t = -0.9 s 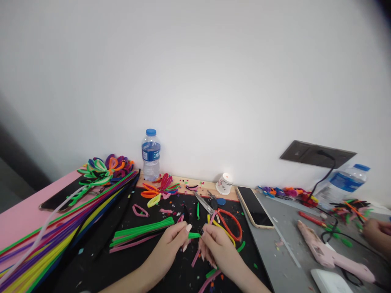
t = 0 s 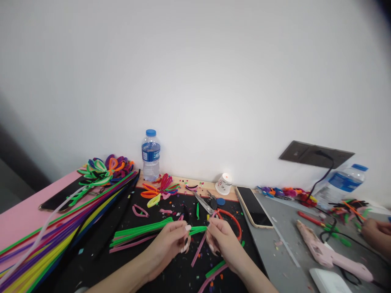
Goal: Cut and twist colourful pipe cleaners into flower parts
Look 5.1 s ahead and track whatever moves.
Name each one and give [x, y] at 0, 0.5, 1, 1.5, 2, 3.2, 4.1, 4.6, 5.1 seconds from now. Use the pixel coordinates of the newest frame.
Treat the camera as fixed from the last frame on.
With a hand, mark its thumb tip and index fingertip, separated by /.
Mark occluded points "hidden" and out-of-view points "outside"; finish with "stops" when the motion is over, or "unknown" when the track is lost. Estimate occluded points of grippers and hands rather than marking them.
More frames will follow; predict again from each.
short green pipe cleaner: [197, 230] [196, 229] [195, 229] [192, 229] [184, 228] [198, 234] [196, 234] [191, 237] [194, 239]
left hand: [192, 225]/[184, 239] [191, 220]/[187, 227] [190, 224]/[195, 226] [193, 228]/[197, 222] [190, 219]/[192, 230] [192, 239]/[204, 221] [193, 236]/[201, 232] [195, 239]/[203, 237] [197, 242]/[208, 241]
right hand: [206, 220]/[211, 238] [205, 219]/[210, 240] [204, 220]/[208, 241] [202, 227]/[205, 243] [206, 227]/[204, 235] [200, 240]/[200, 245] [201, 236]/[201, 234] [205, 226]/[204, 232] [206, 224]/[205, 230]

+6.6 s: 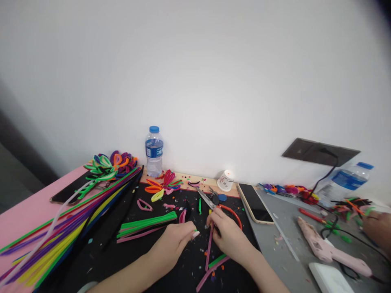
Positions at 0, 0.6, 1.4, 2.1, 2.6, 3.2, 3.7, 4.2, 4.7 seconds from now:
short green pipe cleaner: [195, 232] [190, 221] [184, 223] [191, 233] [191, 233] [197, 235] [200, 233] [199, 229] [197, 224]
short pink pipe cleaner: [210, 246] [218, 251] [215, 231] [212, 222] [210, 221] [208, 219] [211, 220] stops
left hand: [195, 231]/[188, 245] [192, 223]/[198, 225] [189, 210]/[194, 215] [198, 227]/[193, 226] [196, 227]/[194, 224] [198, 228]/[194, 226] [195, 232]/[196, 234] [195, 223]/[193, 224] [194, 220]/[193, 219]
right hand: [220, 230]/[209, 226] [217, 229]/[210, 222] [208, 221]/[206, 216] [203, 233]/[201, 230] [202, 231]/[205, 235] [203, 231]/[206, 236] [205, 231]/[206, 234] [206, 227]/[204, 235] [206, 223]/[208, 229]

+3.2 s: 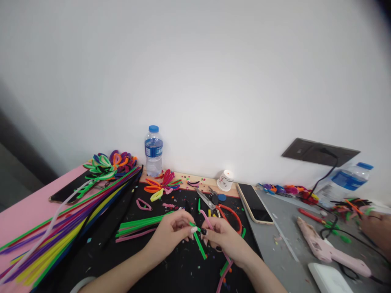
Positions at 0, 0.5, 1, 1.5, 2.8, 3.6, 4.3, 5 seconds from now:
short green pipe cleaner: [196, 234] [199, 233] [199, 229] [197, 224] [196, 218] [192, 225] [191, 220] [189, 217]
short pink pipe cleaner: [207, 219] [210, 220] [210, 219] [212, 217] [220, 215] [212, 221] [198, 223] [197, 222]
left hand: [197, 228]/[193, 226] [195, 232]/[195, 234] [194, 223]/[192, 224] [193, 220]/[192, 219] [192, 219]/[191, 215] [191, 215]/[192, 224] [193, 222]/[200, 219] [189, 221]/[197, 214]
right hand: [202, 231]/[205, 235] [205, 231]/[205, 234] [205, 226]/[203, 234] [205, 223]/[207, 229] [208, 219]/[206, 224] [201, 226]/[199, 230] [207, 224]/[200, 228] [204, 224]/[198, 231]

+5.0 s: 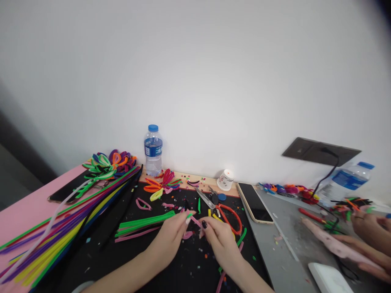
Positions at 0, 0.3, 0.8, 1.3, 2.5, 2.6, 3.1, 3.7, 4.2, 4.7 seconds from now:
short green pipe cleaner: [189, 216] [179, 206] [178, 208] [178, 206] [186, 212] [186, 213] [192, 220] [194, 220] hidden hidden
short pink pipe cleaner: [197, 222] [196, 223] [188, 239] [189, 240] [193, 241] [194, 232] [196, 229] [197, 224] [190, 221] [188, 227]
left hand: [189, 220]/[197, 214] [184, 206]/[188, 210] [184, 208]/[181, 220] [184, 206]/[182, 217] [190, 214]/[196, 217] [188, 213]/[197, 215] [189, 219]/[194, 225] [193, 223]/[199, 227] [186, 213]/[188, 225] [192, 224]/[189, 243]
right hand: [204, 223]/[198, 231] [206, 216]/[198, 227] [211, 212]/[202, 222] [197, 244]/[192, 235] [193, 249]/[192, 260] [194, 239]/[193, 254] [199, 231]/[198, 251] [203, 227]/[204, 244] [201, 228]/[202, 245] [201, 227]/[203, 227]

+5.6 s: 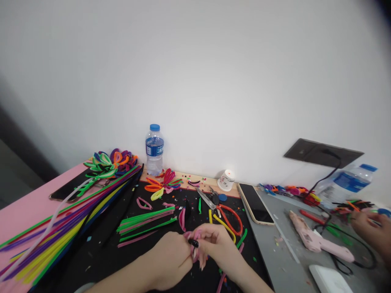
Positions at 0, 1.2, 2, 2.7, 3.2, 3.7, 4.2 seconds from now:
short pink pipe cleaner: [194, 242] [202, 231] [203, 222] [202, 221] [203, 220] [204, 220] [201, 225]
left hand: [194, 255]/[192, 264] [197, 240]/[192, 247] [197, 227]/[188, 246] [197, 224]/[188, 242] [194, 217]/[183, 234] [194, 218]/[183, 235] [195, 221]/[186, 239]
right hand: [194, 241]/[192, 241] [207, 218]/[204, 223] [215, 216]/[211, 221] [213, 212]/[217, 224] [213, 212]/[218, 222] [217, 210]/[217, 219] [208, 219]/[211, 227]

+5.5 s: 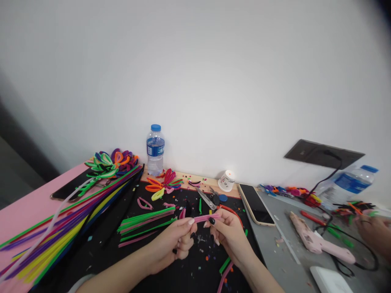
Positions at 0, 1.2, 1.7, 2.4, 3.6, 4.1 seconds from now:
short pink pipe cleaner: [204, 218] [204, 219] [203, 219] [202, 218] [206, 225] [205, 227]
left hand: [194, 221]/[192, 233] [195, 224]/[189, 238] [192, 216]/[185, 233] [192, 216]/[189, 230] [195, 225]/[187, 240] [195, 222]/[191, 237]
right hand: [211, 219]/[214, 222] [211, 218]/[209, 218] [207, 222]/[205, 225] [207, 230]/[200, 218] [208, 227]/[203, 225] [206, 228]/[199, 230]

